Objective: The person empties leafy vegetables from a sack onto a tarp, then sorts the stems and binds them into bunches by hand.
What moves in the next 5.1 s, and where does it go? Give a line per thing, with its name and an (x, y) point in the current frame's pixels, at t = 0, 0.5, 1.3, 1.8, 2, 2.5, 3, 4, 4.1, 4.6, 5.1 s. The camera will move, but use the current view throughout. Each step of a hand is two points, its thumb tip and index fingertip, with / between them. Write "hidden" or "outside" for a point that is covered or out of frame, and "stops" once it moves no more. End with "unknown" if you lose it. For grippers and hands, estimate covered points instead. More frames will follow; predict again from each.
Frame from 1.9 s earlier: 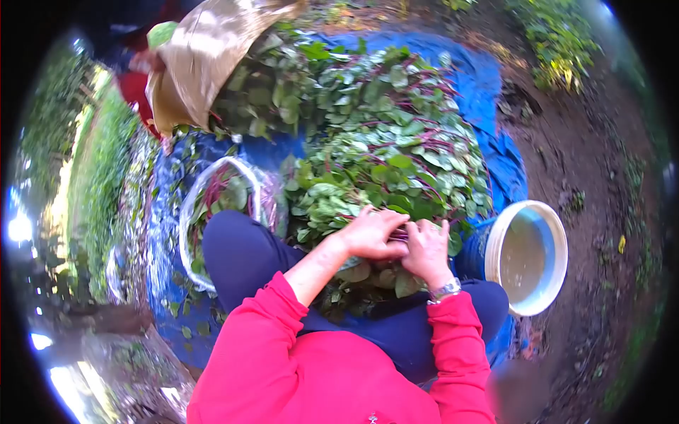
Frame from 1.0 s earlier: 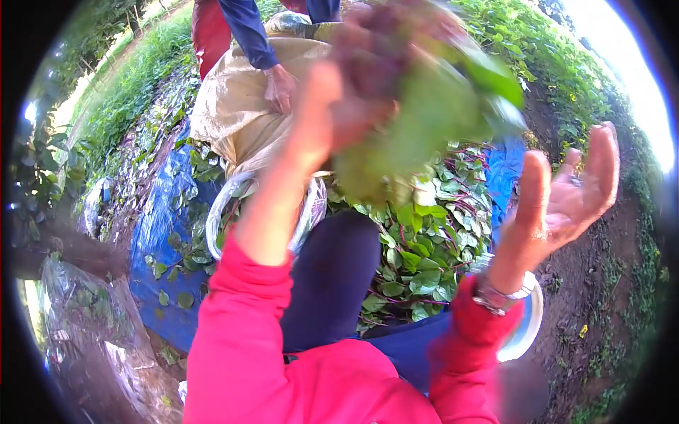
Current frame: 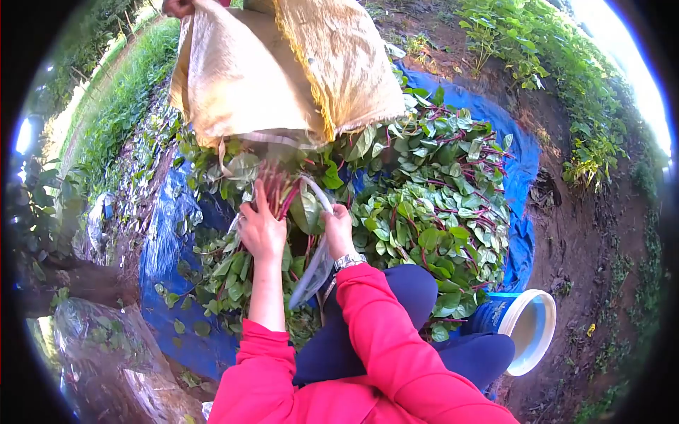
bunch of red-stemmed leafy greens: (278, 212) (306, 230) (310, 236) hidden hidden hidden hidden hidden hidden hidden hidden
clear plastic bag of greens: (289, 244) (283, 239) (292, 228) (277, 212) stops
bunch of red-stemmed leafy greens: hidden hidden hidden hidden hidden hidden (468, 272) (444, 301) (443, 298) (458, 293) (439, 309)
left hand: (278, 218)/(257, 180) (329, 248)/(337, 219) (338, 258)/(336, 232) (406, 231)/(405, 199) (466, 234)/(467, 213) (433, 255)/(437, 234) (450, 256)/(455, 247) (441, 281)/(446, 277) (437, 278)/(443, 270) (457, 267)/(456, 263) (436, 300)/(439, 295)
right hand: (322, 214)/(326, 208) (341, 214)/(348, 210) (340, 258)/(349, 252) (489, 289)/(503, 270) (472, 302)/(482, 289) (476, 297)/(486, 290) (478, 296)/(486, 290) (454, 312)/(454, 308) (454, 310)/(455, 306) (470, 300)/(483, 286) (448, 313)/(455, 302)

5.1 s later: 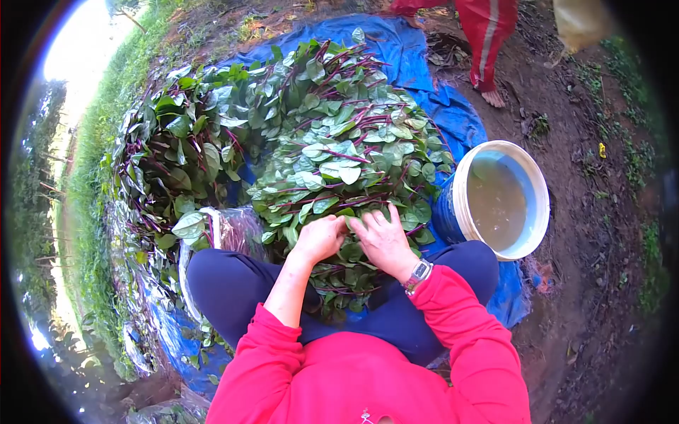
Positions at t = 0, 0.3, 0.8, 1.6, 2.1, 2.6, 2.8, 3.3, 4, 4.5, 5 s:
bunch of red-stemmed leafy greens: (350, 242) (354, 258) (352, 253) (355, 241) (391, 169) (376, 178) (340, 222) (344, 229) (336, 248) (344, 248) (344, 245)
left hand: (341, 234)/(341, 227) (354, 201)/(353, 194) (336, 176)/(340, 179) (348, 230)/(350, 223) (364, 272)/(367, 260) (288, 178)/(280, 173) (277, 165)/(271, 164) (313, 183)/(308, 170) (325, 215)/(309, 189) (305, 206)/(302, 188) (327, 183)/(325, 178)
right hand: (363, 239)/(359, 224) (364, 250)/(363, 243) (365, 246)/(360, 239) (365, 228)/(362, 211) (411, 187)/(414, 175) (408, 193)/(408, 187) (375, 229)/(373, 224) (355, 240)/(354, 235) (344, 246)/(340, 239) (357, 246)/(350, 238) (359, 241)/(350, 231)

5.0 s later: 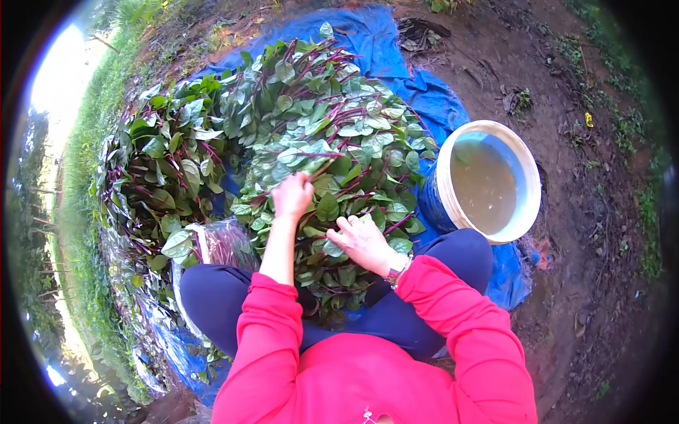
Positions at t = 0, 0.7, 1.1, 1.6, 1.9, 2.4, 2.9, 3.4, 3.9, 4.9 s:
bunch of red-stemmed leafy greens: (330, 247) (332, 249) (326, 256) (329, 256) (329, 262) (328, 258) (329, 281) (327, 273) (329, 271) (328, 244)
curved leafy stem: hidden hidden hidden hidden hidden hidden (337, 223) (299, 204) (300, 213) hidden
left hand: (307, 185)/(304, 180) (314, 227)/(310, 203) (283, 212)/(270, 194) (281, 186)/(274, 186) (295, 207)/(288, 209) (300, 194)/(295, 186) (321, 235)/(326, 216) (262, 180)/(264, 173) (288, 227)/(292, 218) (321, 223)/(322, 216)
right hand: (345, 241)/(334, 232) (346, 241)/(340, 237) (341, 247)/(336, 243) (343, 246)/(341, 244) (341, 254)/(339, 251) (342, 251)/(336, 246) (347, 274)/(339, 269) (342, 264)/(334, 258) (347, 266)/(334, 255) (355, 236)/(343, 230)

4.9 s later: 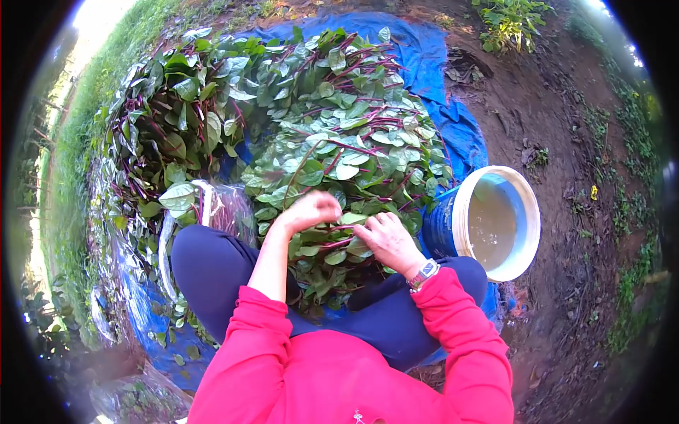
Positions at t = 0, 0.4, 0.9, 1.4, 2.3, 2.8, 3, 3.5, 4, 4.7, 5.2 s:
bunch of red-stemmed leafy greens: (342, 240) (348, 234) (347, 237) (347, 236) (344, 239) (343, 239) (345, 241) (352, 237) (385, 233) (353, 253) (348, 260)
left hand: (339, 218)/(340, 211) (318, 180)/(317, 175) (321, 182)/(318, 173) (338, 223)/(343, 215) (347, 230)/(347, 223) (333, 197)/(330, 191) (322, 177)/(326, 183) (319, 202)/(323, 198) (315, 187)/(315, 166) (322, 178)/(317, 160) (352, 208)/(358, 205)
right hand: (369, 239)/(360, 230) (372, 233)/(366, 223) (368, 231)/(364, 225) (368, 228)/(363, 218) (364, 228)/(362, 221) (367, 238)/(358, 227) (368, 239)/(362, 229) (368, 232)/(363, 226) (361, 232)/(364, 227) (358, 244)/(359, 240) (364, 253)/(364, 249)

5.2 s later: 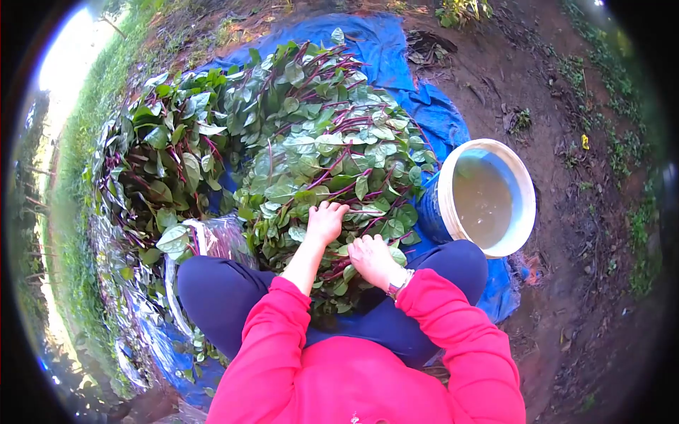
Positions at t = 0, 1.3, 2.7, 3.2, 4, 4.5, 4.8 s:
bunch of red-stemmed leafy greens: (344, 267) (348, 251) (342, 259) (341, 251) stops
left hand: (339, 215)/(344, 210) (352, 233)/(352, 232) (343, 201)/(337, 190) (342, 231)/(342, 226) (335, 196)/(335, 190) (346, 211)/(346, 208) (344, 193)/(344, 191)
right hand: (357, 257)/(357, 253) (362, 237)/(357, 226) (350, 254)/(335, 239) (355, 237)/(352, 229) (361, 246)/(356, 235) (358, 245)/(350, 233) (353, 253)/(346, 237)

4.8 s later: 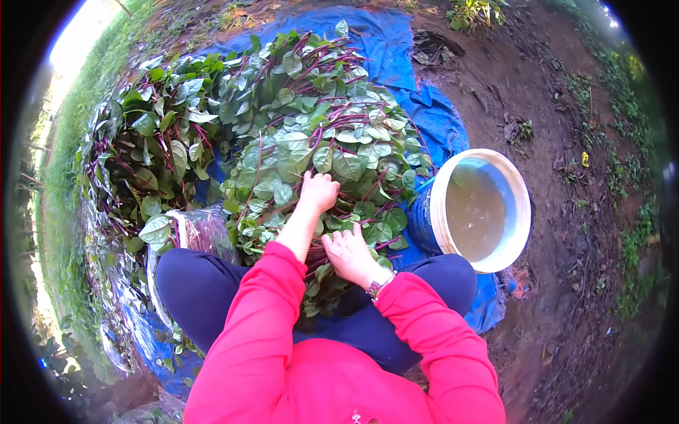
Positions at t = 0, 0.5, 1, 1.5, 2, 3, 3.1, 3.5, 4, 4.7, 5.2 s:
left hand: (332, 193)/(333, 191) (325, 239)/(329, 237) (324, 210)/(323, 208) (334, 228)/(333, 224) (330, 204)/(335, 197) (327, 207)/(333, 202) (330, 191)/(332, 187) (324, 217)/(322, 212) (311, 200)/(310, 199) (322, 221)/(328, 209) (321, 166)/(315, 152)
right hand: (337, 257)/(330, 240) (342, 252)/(334, 234) (341, 256)/(336, 241) (344, 252)/(338, 234) (342, 248)/(339, 232) (340, 257)/(336, 240) (339, 255)/(335, 237) (344, 246)/(336, 231) (343, 246)/(337, 234) (339, 242)/(330, 230) (334, 250)/(324, 237)

